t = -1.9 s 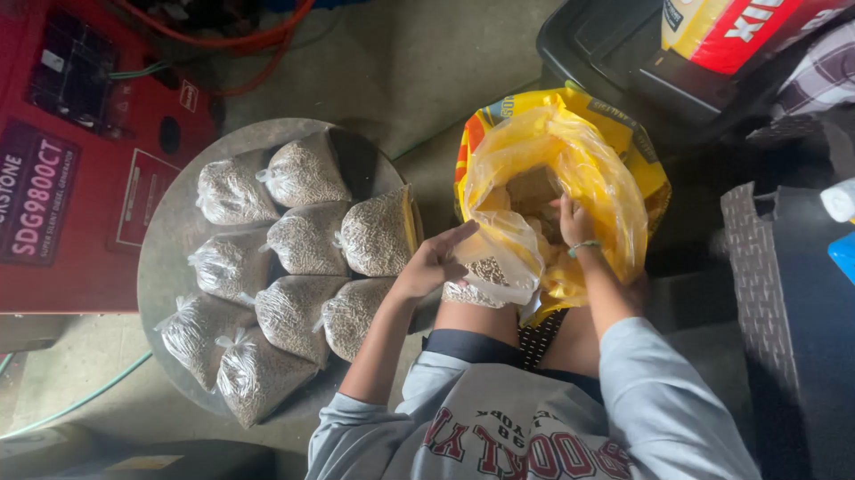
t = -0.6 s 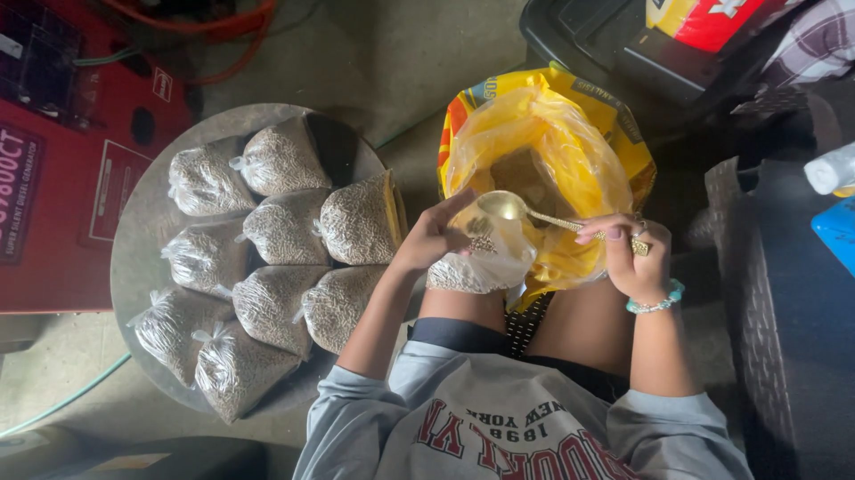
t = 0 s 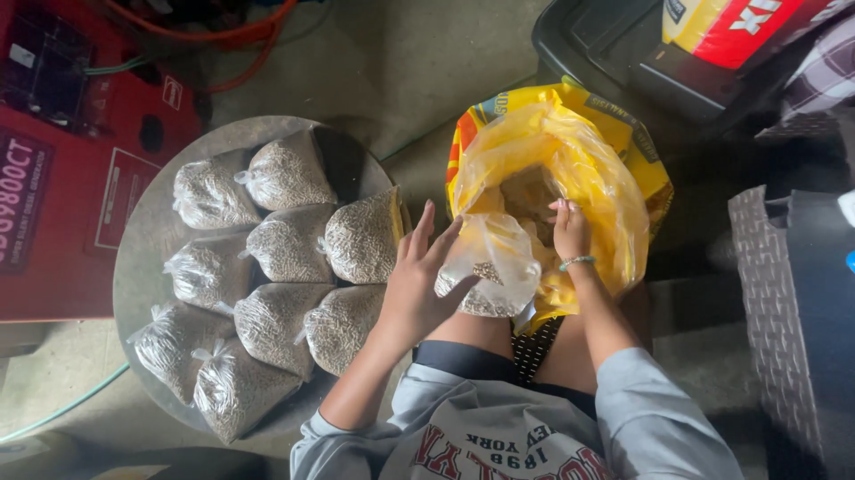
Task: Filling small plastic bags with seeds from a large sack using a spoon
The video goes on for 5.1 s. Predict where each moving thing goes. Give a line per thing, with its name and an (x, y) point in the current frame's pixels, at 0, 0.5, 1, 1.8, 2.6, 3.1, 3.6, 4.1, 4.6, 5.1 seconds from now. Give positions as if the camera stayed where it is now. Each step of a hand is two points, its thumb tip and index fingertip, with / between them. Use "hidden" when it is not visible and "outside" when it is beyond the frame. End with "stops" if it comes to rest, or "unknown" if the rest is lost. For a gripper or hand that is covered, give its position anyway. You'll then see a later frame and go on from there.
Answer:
gold metal spoon: (548, 212) (531, 203) (536, 220) (568, 243) (621, 246) (545, 187) (539, 228) (552, 220) (530, 200) (549, 210)
right hand: (563, 200)/(551, 207) (569, 201)/(547, 202) (553, 208)/(538, 213) (634, 253)/(608, 261) (649, 354)/(635, 330) (546, 199)/(553, 207) (564, 214)/(549, 230) (602, 236)/(583, 241) (556, 192)/(544, 203) (599, 219)/(582, 229)

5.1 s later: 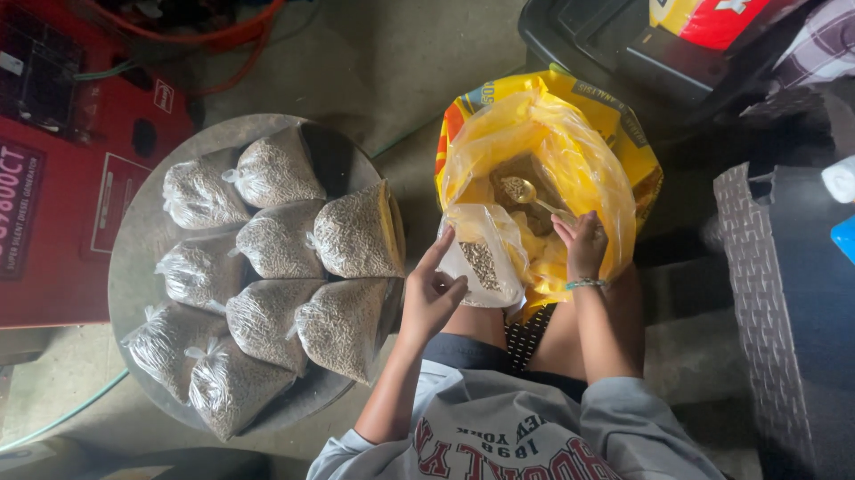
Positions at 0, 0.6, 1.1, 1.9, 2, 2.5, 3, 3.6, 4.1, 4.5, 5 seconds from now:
gold metal spoon: (542, 204) (570, 217) (548, 246) (536, 220) (533, 231) (545, 223) (576, 231) (551, 274) (602, 225) (548, 198) (535, 216)
open clear plastic bag of seeds: (482, 257) (482, 265) (481, 265) (478, 269) (474, 272) (487, 271) (496, 272) (501, 275) (489, 273) (493, 266) (495, 264)
left hand: (458, 282)/(450, 232) (459, 288)/(451, 235) (457, 284)/(447, 237) (458, 308)/(450, 259) (459, 316)/(451, 265) (468, 285)/(459, 256) (487, 275)/(481, 230) (496, 262)/(482, 212) (478, 271)/(467, 226) (485, 264)/(475, 219) (481, 279)/(475, 232)
right hand: (592, 212)/(576, 223) (629, 231)/(611, 243) (592, 340)/(591, 350) (547, 228)/(545, 221) (545, 237)/(545, 232) (565, 243)/(557, 248) (600, 271)/(591, 263) (596, 319)/(587, 297) (610, 258)/(603, 253) (581, 239)/(569, 229) (540, 225)/(542, 230)

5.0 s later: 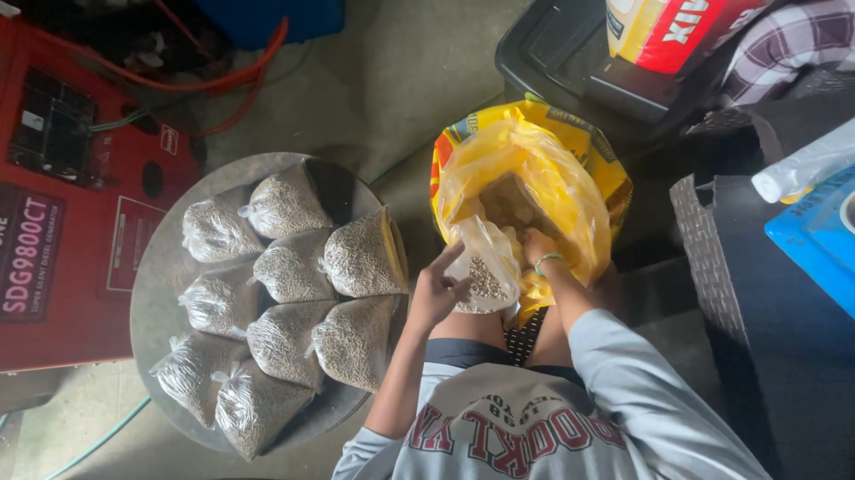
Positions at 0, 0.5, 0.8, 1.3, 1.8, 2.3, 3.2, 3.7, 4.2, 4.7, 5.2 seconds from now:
gold metal spoon: (518, 227) (537, 214) (534, 221) (515, 246) (590, 203) (529, 223) (523, 221) (535, 220) (548, 216) (541, 215) (536, 226)
left hand: (469, 282)/(462, 243) (470, 268)/(461, 233) (471, 265)/(460, 230) (480, 249)/(465, 210) (462, 258)/(447, 219) (461, 271)/(447, 230) (477, 273)/(465, 236) (472, 262)/(460, 225) (475, 264)/(461, 226) (468, 260)/(452, 223) (468, 262)/(450, 222)
right hand: (523, 234)/(525, 240) (555, 239)/(542, 238) (556, 242)/(546, 247) (557, 287)/(552, 269) (595, 242)/(579, 229) (546, 241)/(539, 245) (538, 232)/(533, 234) (555, 249)/(544, 249) (570, 242)/(561, 241) (563, 254)/(555, 245) (562, 267)/(556, 255)

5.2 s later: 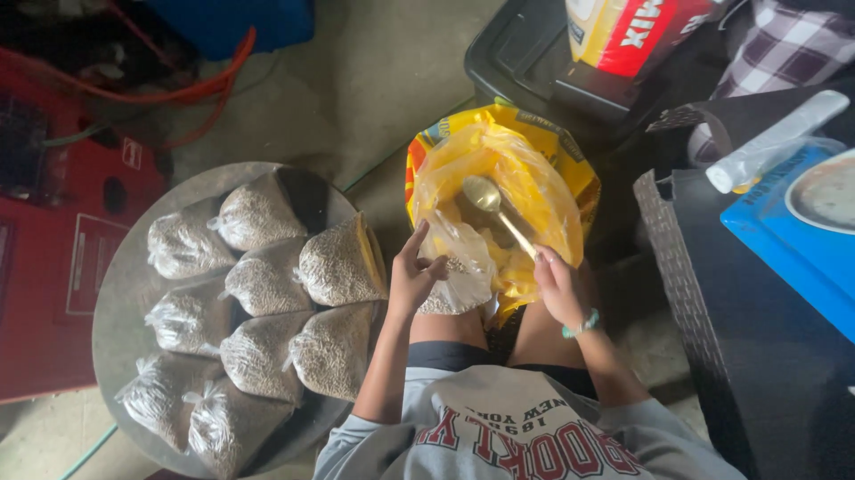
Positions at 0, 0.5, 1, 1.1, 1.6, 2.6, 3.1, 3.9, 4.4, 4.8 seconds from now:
gold metal spoon: (508, 223) (496, 224) (509, 220) (510, 222) (515, 208) (514, 221) (524, 228) (502, 236) (504, 199) (494, 228)
left hand: (443, 261)/(423, 222) (452, 278)/(442, 240) (457, 276)/(447, 241) (458, 275)/(447, 239) (446, 275)/(432, 238) (439, 283)/(429, 247) (454, 275)/(444, 242) (452, 269)/(431, 230) (444, 293)/(428, 251) (443, 298)/(436, 252)
right hand: (535, 261)/(529, 251) (499, 234)/(497, 234) (524, 237)/(516, 240) (527, 235)/(518, 239) (538, 230)/(527, 235) (540, 247)/(529, 252) (548, 259)/(540, 262) (543, 277)/(532, 261) (513, 218)/(515, 216) (498, 234)/(496, 240)

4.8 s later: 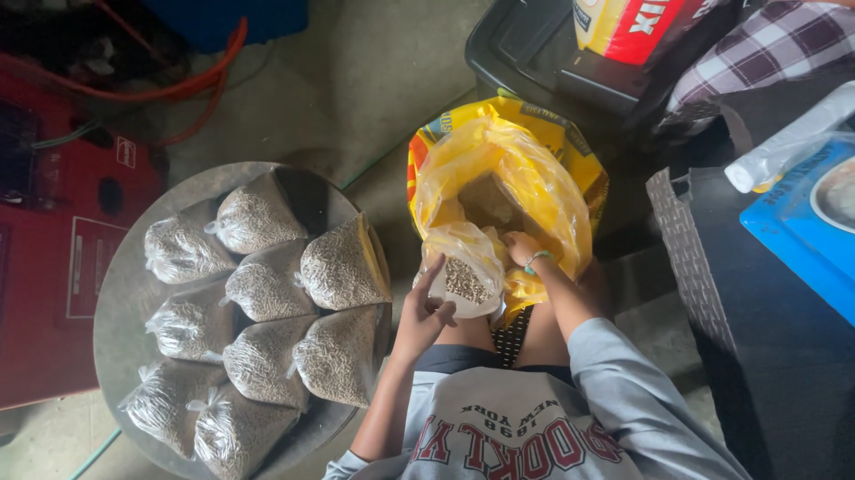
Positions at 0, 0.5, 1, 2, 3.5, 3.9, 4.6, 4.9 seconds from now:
gold metal spoon: (498, 227) (507, 214) (519, 221) (541, 242) (496, 225) (497, 224) (513, 224) (518, 217)
left hand: (450, 306)/(442, 258) (446, 294)/(436, 260) (442, 299)/(433, 262) (453, 295)/(443, 252) (444, 293)/(424, 248) (441, 291)/(427, 243) stops
right hand: (503, 234)/(501, 239) (530, 235)/(517, 234) (540, 246)/(527, 249) (560, 268)/(547, 269) (509, 236)/(512, 234) (516, 235)/(514, 237) (536, 236)/(536, 256) (541, 239)/(527, 246)

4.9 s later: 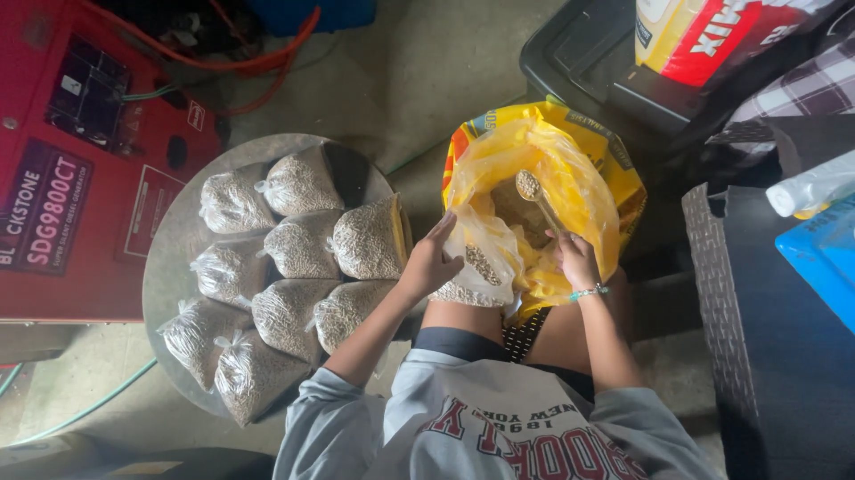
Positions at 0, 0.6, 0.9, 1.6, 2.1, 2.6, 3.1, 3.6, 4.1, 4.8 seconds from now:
gold metal spoon: (545, 209) (549, 225) (564, 220) (563, 193) (537, 192) (535, 185) (525, 219) (538, 216) (548, 210) (557, 206)
left hand: (459, 262)/(455, 218) (472, 264)/(471, 213) (477, 258)/(473, 211) (476, 242)/(471, 199) (462, 246)/(463, 204) (459, 251)/(464, 210) (458, 255)/(462, 214) (479, 249)/(482, 205) (479, 246)/(479, 205) (470, 237)/(467, 201)
right hand: (564, 233)/(549, 239) (569, 249)/(552, 252) (579, 246)/(567, 254) (595, 244)/(591, 230) (560, 191)/(556, 199) (539, 195)/(550, 199) (535, 217)/(535, 221) (557, 235)/(548, 239) (573, 230)/(563, 244) (586, 239)/(575, 238)

